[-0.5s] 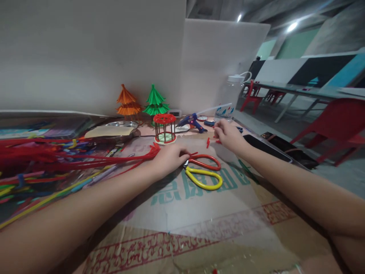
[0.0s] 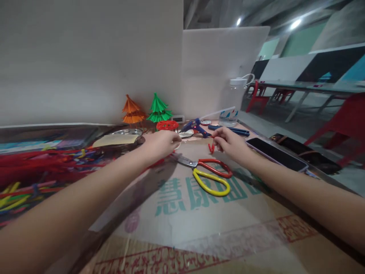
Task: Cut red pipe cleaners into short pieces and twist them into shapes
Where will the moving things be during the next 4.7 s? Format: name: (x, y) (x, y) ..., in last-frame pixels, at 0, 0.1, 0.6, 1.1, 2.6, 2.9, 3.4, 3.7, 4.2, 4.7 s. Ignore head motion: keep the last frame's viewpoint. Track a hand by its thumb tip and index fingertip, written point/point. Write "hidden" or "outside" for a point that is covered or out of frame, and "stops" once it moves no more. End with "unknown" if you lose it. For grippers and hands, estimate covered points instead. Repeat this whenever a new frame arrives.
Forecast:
short red pipe cleaner piece: (214, 142) (205, 141) (168, 170) (181, 164) (169, 172) (169, 173) stops
short red pipe cleaner piece: (185, 159) (182, 158) (170, 156) stops
small clear plastic ruler: hidden hidden (158, 169) (158, 169) (169, 182) (166, 186) stops
left hand: (179, 144)/(181, 144) (163, 148)/(165, 149) (153, 169)/(151, 170) (139, 161)/(138, 155) (169, 181)/(166, 173) (167, 178)/(170, 176) (169, 181)/(175, 178) (169, 181)/(174, 181) (168, 180)/(173, 179) (168, 178)/(173, 178)
right hand: (214, 139)/(211, 138) (207, 144)/(202, 141) (171, 168)/(167, 171) (183, 168)/(182, 168) (175, 170)/(172, 171) (175, 173)/(171, 174) (176, 175)/(168, 176) (175, 176)/(169, 179) (177, 178)/(166, 178) (176, 174)/(167, 174)

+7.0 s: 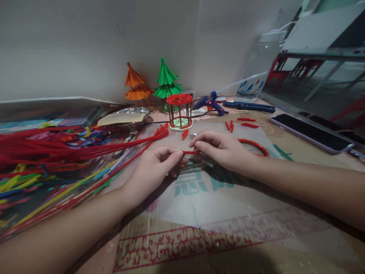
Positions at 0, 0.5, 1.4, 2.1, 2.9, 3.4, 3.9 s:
left hand: (187, 151)/(188, 159) (186, 149)/(186, 157) (191, 159)/(192, 157) (190, 159)/(192, 159) (191, 159)/(190, 161) (189, 155)/(189, 164) (186, 152)/(183, 162)
right hand: (195, 144)/(191, 148) (197, 149)/(193, 152) (197, 156)/(197, 157) (191, 155)/(194, 160) (190, 155)/(194, 161) (190, 157)/(194, 162) (191, 152)/(196, 156)

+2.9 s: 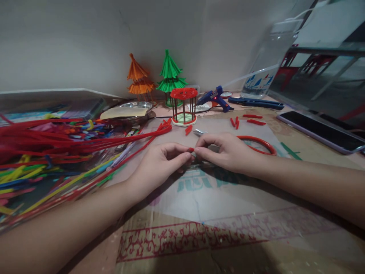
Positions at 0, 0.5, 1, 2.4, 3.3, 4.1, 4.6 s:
left hand: (195, 154)/(194, 157) (194, 150)/(193, 160) (190, 148)/(187, 158) (192, 152)/(191, 156) (194, 155)/(191, 142) (193, 152)/(193, 149) (193, 150)/(189, 154)

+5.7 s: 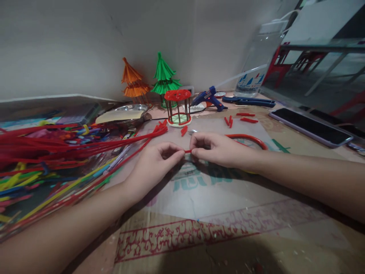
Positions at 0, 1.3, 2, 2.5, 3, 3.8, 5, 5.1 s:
scissors with red and yellow handles: (242, 139) (232, 141) (229, 146) (229, 145) (211, 158) (213, 161) stops
short red pipe cleaner piece: (188, 151) (191, 120) (194, 127) (193, 126) (182, 139) stops
left hand: (186, 152)/(186, 154) (193, 125)/(194, 139) (193, 130)/(197, 139) (195, 130)/(196, 144) (166, 127)/(170, 130) (147, 117)/(149, 122) (134, 124)/(135, 130) (133, 121)/(134, 129)
right hand: (192, 154)/(194, 155) (215, 151)/(216, 143) (212, 157)/(211, 148) (210, 158)/(210, 147) (214, 168)/(200, 153) (212, 117)/(209, 119) (197, 128)/(206, 142) (196, 129)/(205, 143)

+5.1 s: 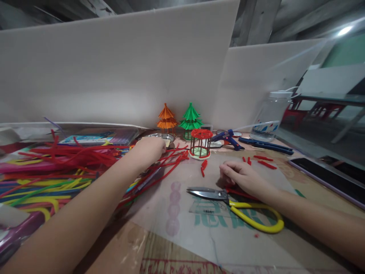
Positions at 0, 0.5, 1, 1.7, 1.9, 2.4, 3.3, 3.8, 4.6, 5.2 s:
short red pipe cleaner piece: (244, 159) (244, 159) (244, 159) (244, 159) (244, 159) (244, 159) (230, 147) (215, 172) (215, 181) (214, 181)
long red pipe cleaner: (168, 154) (229, 167) (250, 135) (248, 134) (253, 131) (210, 99) (202, 138) (199, 132) (194, 136) (200, 142)
left hand: (165, 150)/(163, 156) (200, 167)/(204, 168) unknown
right hand: (217, 166)/(224, 180) (222, 170)/(205, 162) (258, 140)/(247, 137) (260, 154)/(267, 157) (261, 164)/(270, 164) (244, 153)/(241, 155) (229, 155)/(231, 158) (213, 177)/(219, 178) (211, 177)/(211, 182) (211, 178)/(215, 187)

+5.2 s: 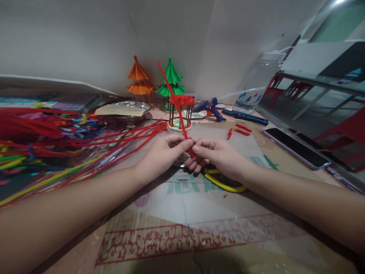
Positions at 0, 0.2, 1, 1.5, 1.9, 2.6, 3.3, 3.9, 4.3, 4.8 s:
short red pipe cleaner piece: (192, 150) (192, 150) (193, 141) (191, 139) (190, 141) (194, 142) hidden hidden hidden hidden
long red pipe cleaner: (177, 105) (178, 106) (180, 89) (178, 99) (178, 104) (178, 91) (181, 79) (195, 58) (186, 32) (178, 93)
left hand: (196, 142)/(193, 150) (195, 141)/(193, 149) (195, 144)/(194, 154) (195, 141)/(195, 150) (194, 141)/(194, 151) (197, 147)/(199, 154) (199, 150)/(199, 159) (203, 151)/(203, 155) (199, 150)/(200, 155) (197, 146)/(196, 153)
right hand: (188, 147)/(192, 156) (187, 148)/(191, 157) (188, 148)/(189, 160) (188, 148)/(188, 161) (191, 162)/(199, 160) (192, 155)/(199, 158) (196, 144)/(194, 144) (194, 144)/(195, 148) (194, 143)/(195, 146) (192, 159)/(197, 154)

